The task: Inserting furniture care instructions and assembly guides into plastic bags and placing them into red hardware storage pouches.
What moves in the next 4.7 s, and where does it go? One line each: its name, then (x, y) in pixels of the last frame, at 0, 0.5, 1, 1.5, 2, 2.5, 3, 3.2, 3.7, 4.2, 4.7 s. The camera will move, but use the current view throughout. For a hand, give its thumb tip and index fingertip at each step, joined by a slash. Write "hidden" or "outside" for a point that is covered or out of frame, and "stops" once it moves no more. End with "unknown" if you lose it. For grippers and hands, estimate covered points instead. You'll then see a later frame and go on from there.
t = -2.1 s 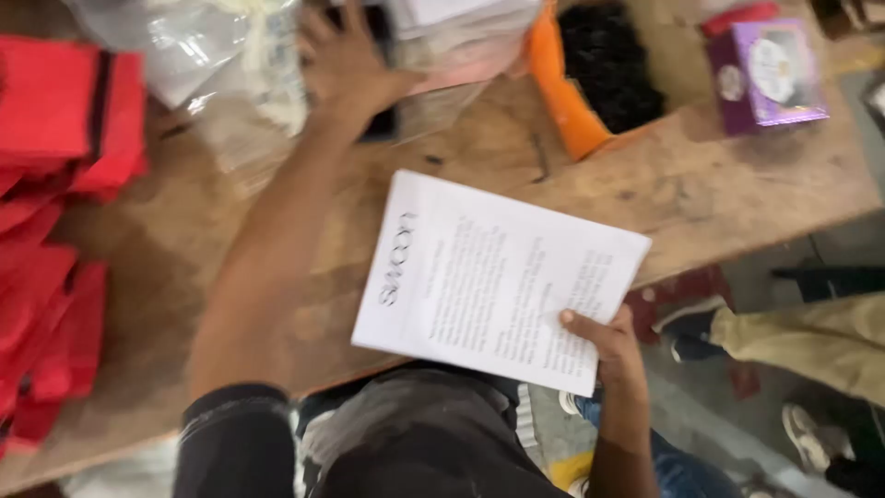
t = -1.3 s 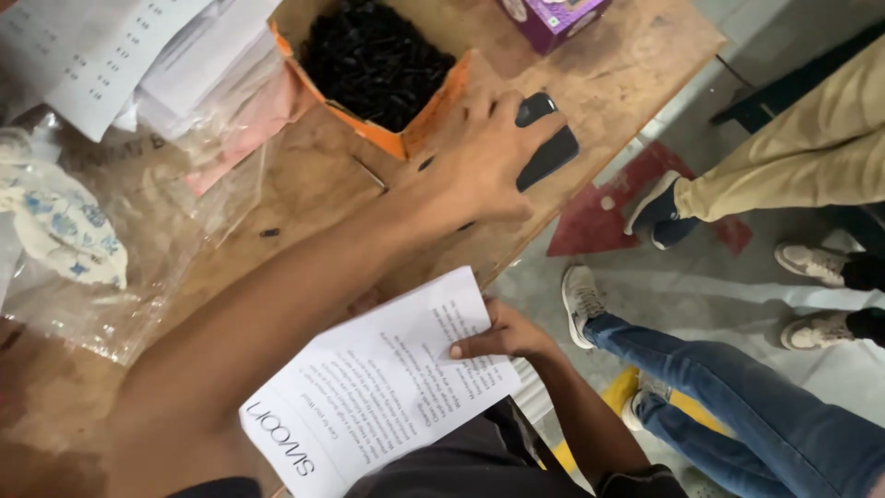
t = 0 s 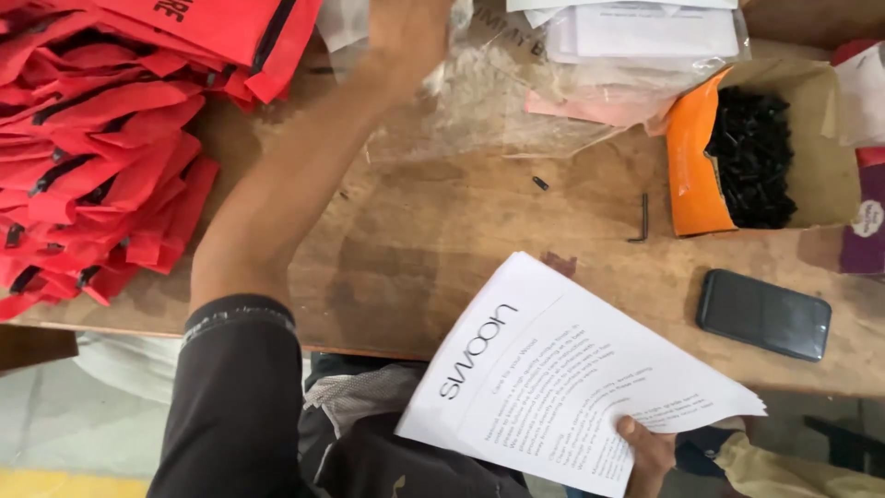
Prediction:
stack of Swoon care sheets: (567, 380) (539, 376) (521, 374) (534, 382) (559, 403) (616, 400) (765, 348) (790, 345) (785, 352) (745, 356) (740, 372)
white and blue floral cloth: (426, 27) (421, 6) outside (773, 22) (674, 77) stops
clear plastic zip bag: (456, 111) (456, 111) (456, 111) (456, 111) (450, 124) (499, 149) (496, 217) (494, 217) (494, 229) (379, 133) (440, 198)
right hand: (623, 420)/(631, 369) (609, 416)/(617, 377) (594, 407)/(600, 367) (594, 431)/(616, 386) (648, 440)/(658, 395) (676, 473)/(699, 414) (795, 469)/(836, 437) (827, 471)/(834, 441) (814, 465)/(817, 434) (766, 455)/(780, 423) (774, 477)/(795, 436)

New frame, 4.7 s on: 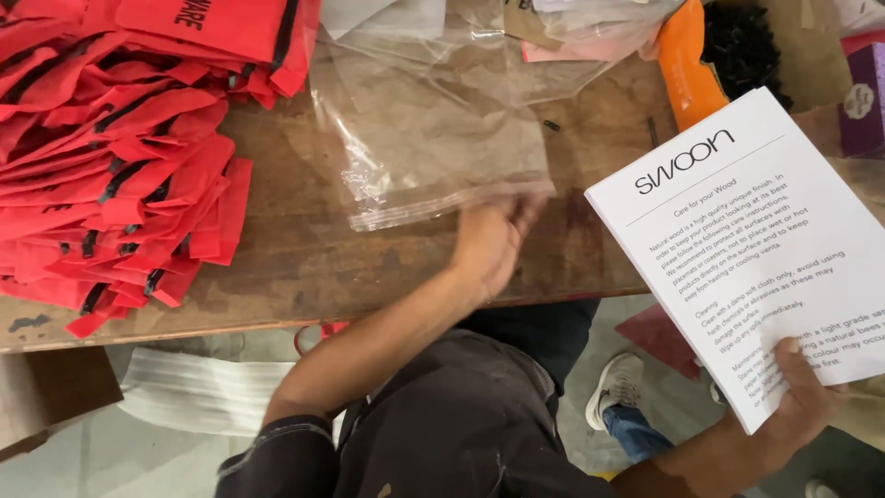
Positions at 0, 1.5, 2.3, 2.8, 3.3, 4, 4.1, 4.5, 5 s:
stack of Swoon care sheets: (747, 256) (608, 265) (560, 227) (519, 172) (536, 194) (544, 199) (543, 198) (614, 238) (766, 235)
clear plastic zip bag: (429, 125) (443, 143) (482, 170) (512, 166) (537, 202) (551, 199) (551, 200) (618, 241) (758, 230)
clear plastic zip bag: (379, 65) (379, 65) (379, 65) (379, 65) (379, 65) (420, 37) (431, 28) (448, 21) (485, 93)
left hand: (513, 198)/(517, 185) (480, 215)/(482, 206) (558, 290)/(589, 261) (567, 323)/(602, 297) (474, 185)/(486, 152) (380, 4)/outside (420, 30)/(421, 5) (455, 120)/(457, 79) (421, 120)/(371, 49)
right hand: (792, 345)/(808, 306) (674, 313)/(668, 298) (599, 287)/(593, 270) (593, 283)/(569, 269) (584, 274)/(588, 245) (622, 259)/(614, 241) (618, 262)/(613, 240) (692, 298)/(702, 258) (775, 360)/(785, 346)

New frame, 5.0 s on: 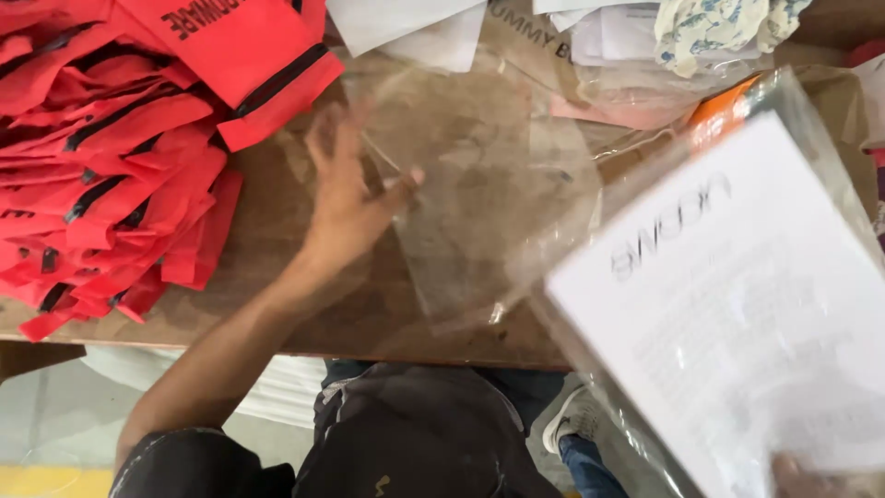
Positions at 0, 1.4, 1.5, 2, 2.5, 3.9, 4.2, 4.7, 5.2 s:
stack of Swoon care sheets: (740, 325) (465, 220) stops
clear plastic zip bag: (733, 318) (464, 231) (464, 231) (464, 231) (464, 231) (464, 231) (494, 227) (521, 231) (528, 232)
creased Swoon care sheet: hidden outside outside outside (484, 8) (664, 317) (753, 394) (647, 480) (602, 439)
left hand: (416, 180)/(372, 103) (411, 262)/(404, 203) (409, 259)/(402, 199) (399, 245)/(394, 188) (408, 252)/(396, 193) (503, 338)/(486, 276) (525, 381)/(534, 328) (514, 340)/(522, 331) (512, 348)/(550, 336)
right hand: (730, 447)/(741, 435) outside outside outside (514, 11)/(507, 13) (688, 416)/(720, 399) outside/(800, 477) outside/(719, 479) (675, 471)/(650, 447)

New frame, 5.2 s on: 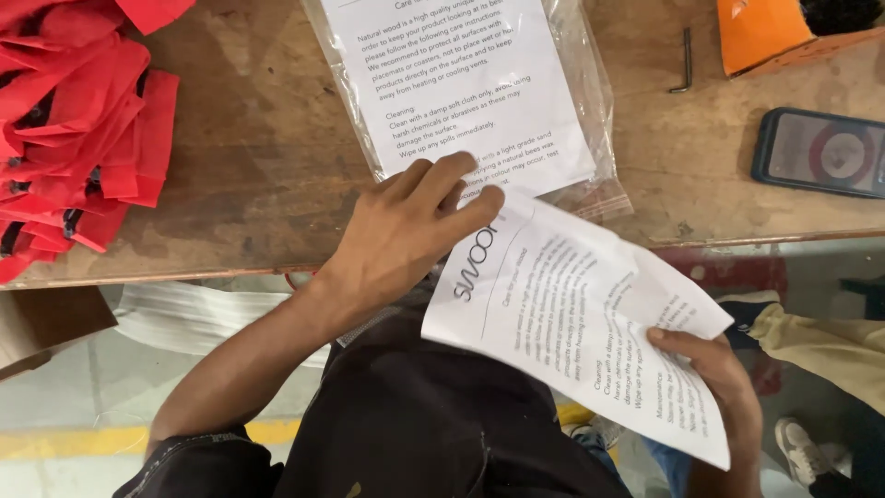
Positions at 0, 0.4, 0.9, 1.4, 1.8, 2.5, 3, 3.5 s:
clear plastic zip bag: (467, 86) (454, 91) (438, 87) (437, 85) (457, 87) (459, 92) (459, 85) (450, 88)
creased Swoon care sheet: (581, 318) (562, 309) (570, 302) (579, 278) (559, 258) (493, 158) (452, 76) (442, 76)
left hand: (453, 218)/(490, 193) (445, 227)/(514, 200) (454, 219)/(486, 185) (460, 231)/(507, 192) (466, 223)/(484, 196) (459, 238)/(474, 209) (464, 246)/(473, 223) (456, 240)/(474, 206)
right hand: (660, 339)/(635, 321) (650, 325)/(638, 304) (663, 319)/(645, 294) (666, 312)/(642, 290) (642, 312)/(618, 286) (557, 241)/(558, 210) (529, 177)/(523, 165) (515, 161)/(514, 137)

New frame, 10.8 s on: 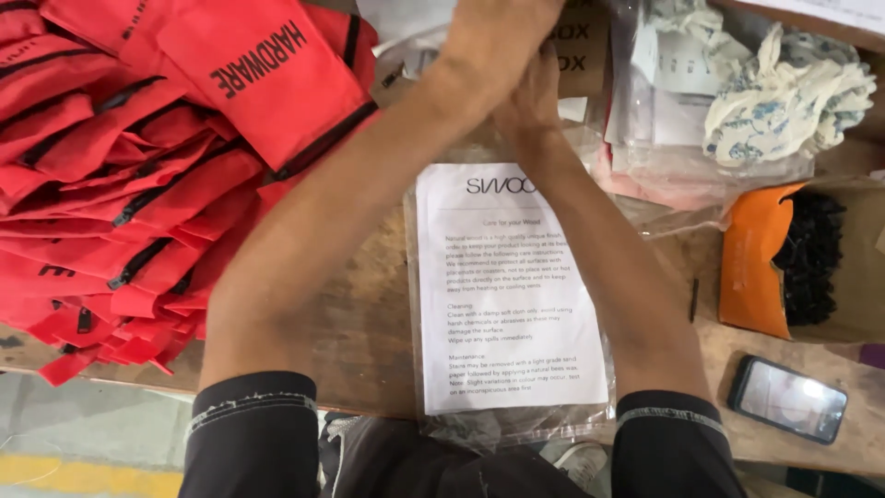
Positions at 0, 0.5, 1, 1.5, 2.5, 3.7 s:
blank white paper sheet: (415, 21) (437, 21) (437, 21) (437, 21) (443, 29) (477, 29)
left hand: (526, 31)/outside (558, 70)/(527, 84) (525, 119)/(530, 75) (526, 123)/(531, 80) (519, 128)/(530, 104) (539, 112)/(541, 88)
right hand: (488, 90)/(489, 46) (536, 132)/(553, 115) outside (709, 4)/outside (485, 3)/outside unknown

